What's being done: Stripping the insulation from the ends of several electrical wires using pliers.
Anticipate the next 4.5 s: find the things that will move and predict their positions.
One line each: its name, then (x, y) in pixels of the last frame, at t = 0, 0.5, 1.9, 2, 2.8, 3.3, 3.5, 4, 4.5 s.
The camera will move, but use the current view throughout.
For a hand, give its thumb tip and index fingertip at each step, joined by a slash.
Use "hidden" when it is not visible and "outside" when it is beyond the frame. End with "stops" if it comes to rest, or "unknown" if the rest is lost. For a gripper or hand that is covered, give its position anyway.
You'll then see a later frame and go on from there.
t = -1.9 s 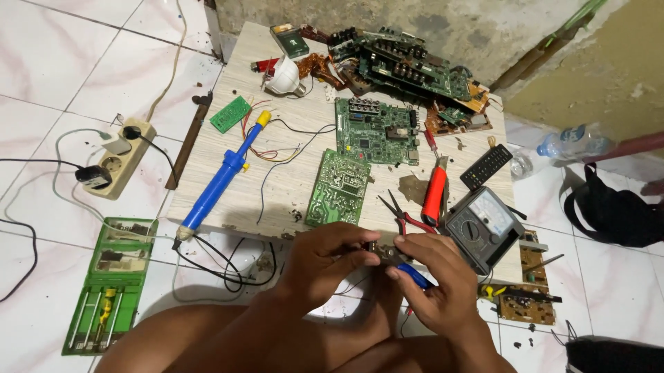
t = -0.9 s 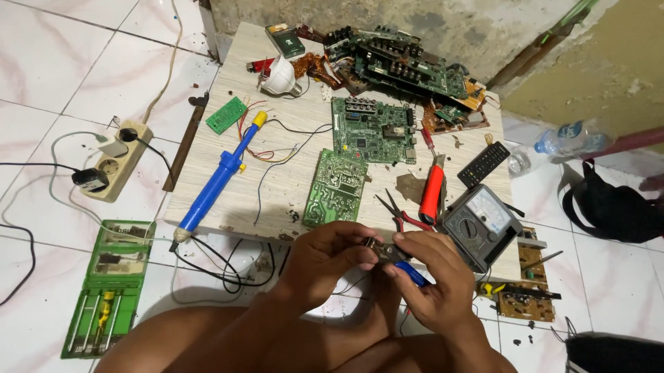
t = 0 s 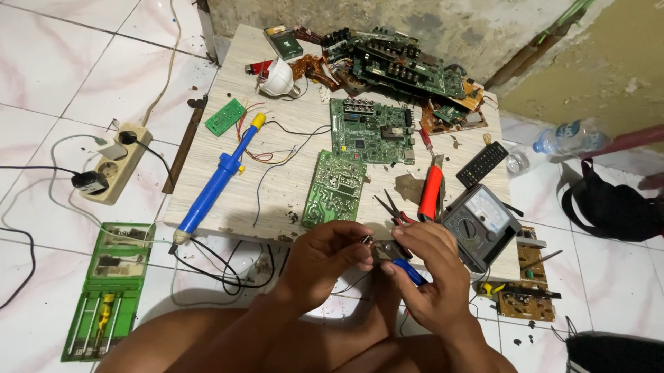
blue-handled cutting pliers: (398, 259) (396, 265) (409, 265) (413, 260) (395, 256) (394, 253) stops
small dark electronic component: (367, 239) (367, 247) (380, 259) (381, 256) (369, 240) (369, 239) (369, 240) (369, 239) (370, 233)
left hand: (363, 254)/(366, 234) (366, 263)/(369, 242) (376, 284)/(378, 254) (375, 281)/(380, 249) (364, 255)/(370, 234) (363, 254)/(366, 231) (362, 256)/(364, 231) (370, 254)/(365, 230) (364, 246)/(370, 224)
right hand: (385, 267)/(396, 238) (383, 272)/(386, 245) (389, 272)/(404, 244) (395, 270)/(410, 242) (396, 266)/(405, 238) (388, 266)/(397, 236) (387, 267)/(395, 235) (382, 259)/(389, 237) (388, 269)/(387, 242)

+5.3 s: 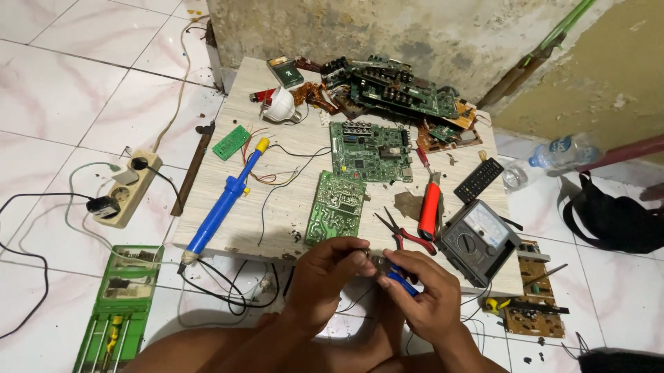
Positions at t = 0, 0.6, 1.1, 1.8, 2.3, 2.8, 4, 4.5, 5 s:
blue-handled cutting pliers: (397, 275) (408, 247) (403, 259) (397, 273) (379, 217) stops
small dark electronic component: (367, 255) (351, 237) hidden hidden hidden (288, 282) (354, 268) (381, 218) (387, 216)
left hand: (360, 261)/(364, 245) (340, 240)/(347, 235) (343, 249)/(337, 248) (287, 242)/(299, 237) (305, 243)/(301, 233) (319, 282)/(306, 273) (349, 279)/(347, 264) (375, 232)/(373, 221) (380, 241)/(383, 240)
right hand: (382, 284)/(388, 256) (402, 259)/(403, 232) (374, 259)/(382, 242) (402, 256)/(415, 237) (449, 257)/(450, 255) (414, 278)/(418, 275) (367, 281)/(360, 261) (391, 227)/(385, 216) (389, 241)/(388, 241)

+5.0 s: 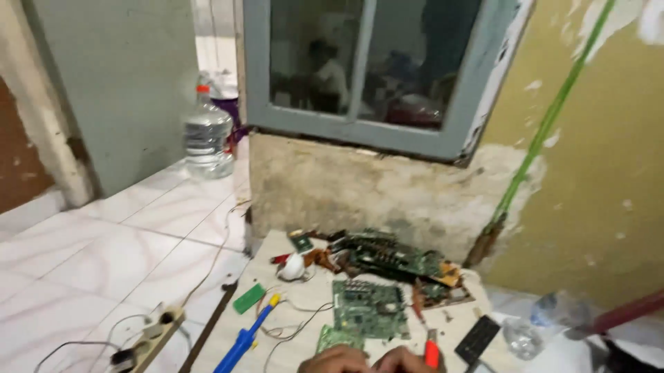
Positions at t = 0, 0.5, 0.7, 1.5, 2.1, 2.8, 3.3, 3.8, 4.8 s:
small dark electronic component: (363, 336) (368, 333) (366, 334) (377, 352) (398, 351) (394, 352) (394, 352) (374, 353) (370, 350)
left hand: (364, 365)/(366, 363) (361, 343)/(355, 329) (359, 344)/(354, 331) (371, 366)/(363, 353) (366, 372)/(356, 368) outside outside/(348, 372) (368, 363)/(357, 344) (363, 361)/(361, 344)
right hand: (393, 368)/(391, 368) (378, 340)/(380, 333) (378, 342)/(379, 336) (385, 358)/(383, 353) (407, 348)/(407, 344) (404, 348)/(406, 344) (404, 348)/(406, 346) (390, 358)/(392, 353) (383, 363)/(384, 356)

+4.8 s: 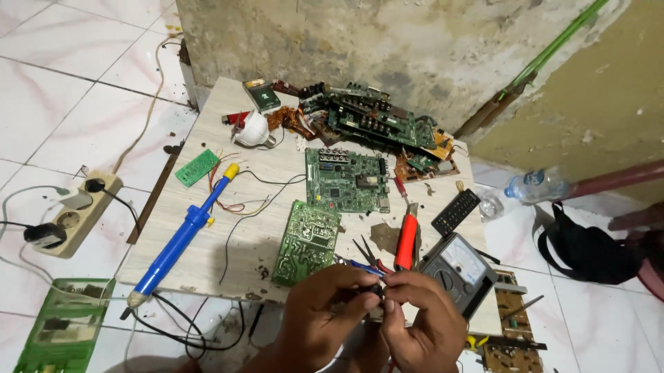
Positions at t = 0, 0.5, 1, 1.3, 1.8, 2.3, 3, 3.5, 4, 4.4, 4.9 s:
left hand: (370, 306)/(371, 287) (371, 307)/(366, 286) (366, 311)/(366, 293) (369, 318)/(369, 282) (368, 305)/(371, 285) (368, 307)/(367, 285) (370, 309)/(367, 284) (369, 307)/(364, 285) (367, 307)/(356, 286) (368, 311)/(361, 295) (369, 307)/(370, 290)

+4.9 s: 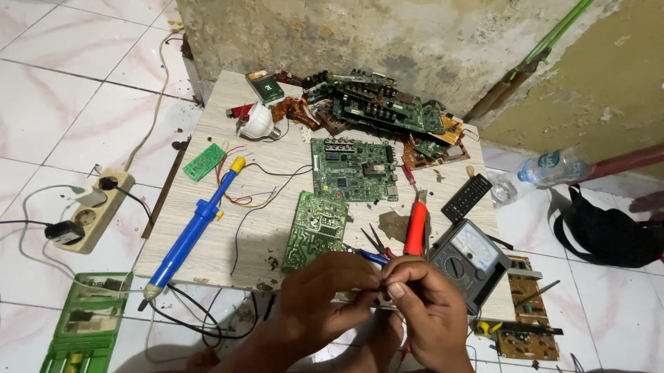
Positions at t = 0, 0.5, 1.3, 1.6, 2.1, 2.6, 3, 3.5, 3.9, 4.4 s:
blue-handled cutting pliers: (368, 256) (368, 256) (368, 256) (368, 256) (368, 256) (368, 256) (368, 256) (368, 256) (371, 294) (376, 292)
small dark electronic component: (383, 289) (384, 289) (386, 290) (384, 288) (380, 276) (383, 278) (384, 280) (358, 246) (346, 262) (280, 362)
left hand: (374, 298)/(373, 281) (379, 299)/(373, 279) (382, 302)/(375, 282) (378, 302)/(374, 280) (371, 291)/(369, 272) (374, 297)/(374, 274) (373, 292)/(378, 268) (353, 261)/(350, 240) (337, 280)/(342, 251) outside/(273, 351)
right hand: (395, 291)/(391, 286) (395, 288)/(391, 286) (393, 289)/(391, 288) (392, 288)/(389, 288) (391, 284)/(392, 277) (392, 283)/(396, 278) (396, 291)/(396, 265) (423, 261)/(427, 255) (371, 310)/(377, 299) (383, 265)/(388, 263)

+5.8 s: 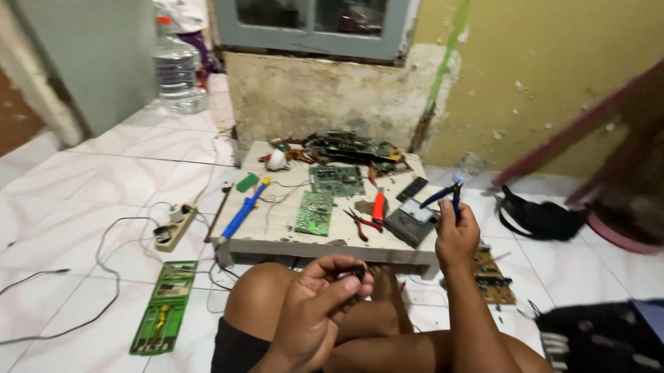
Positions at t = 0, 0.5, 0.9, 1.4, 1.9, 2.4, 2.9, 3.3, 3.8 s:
blue-handled cutting pliers: (448, 195) (426, 185) (365, 186) (334, 149) (315, 150) (313, 152) (315, 157) (315, 160) (318, 166)
small dark electronic component: (357, 271) (338, 249) (323, 201) (312, 164) (313, 168) (316, 171) (318, 179) stops
left hand: (350, 286)/(354, 266) (332, 260)/(337, 244) unknown
right hand: (448, 205)/(441, 210) (442, 194)/(431, 194) (383, 187)/(366, 190) (338, 173)/(337, 174) (324, 179)/(326, 177) (325, 180)/(328, 177) (325, 187)/(328, 183) (325, 189)/(328, 187) (330, 192)/(334, 194)

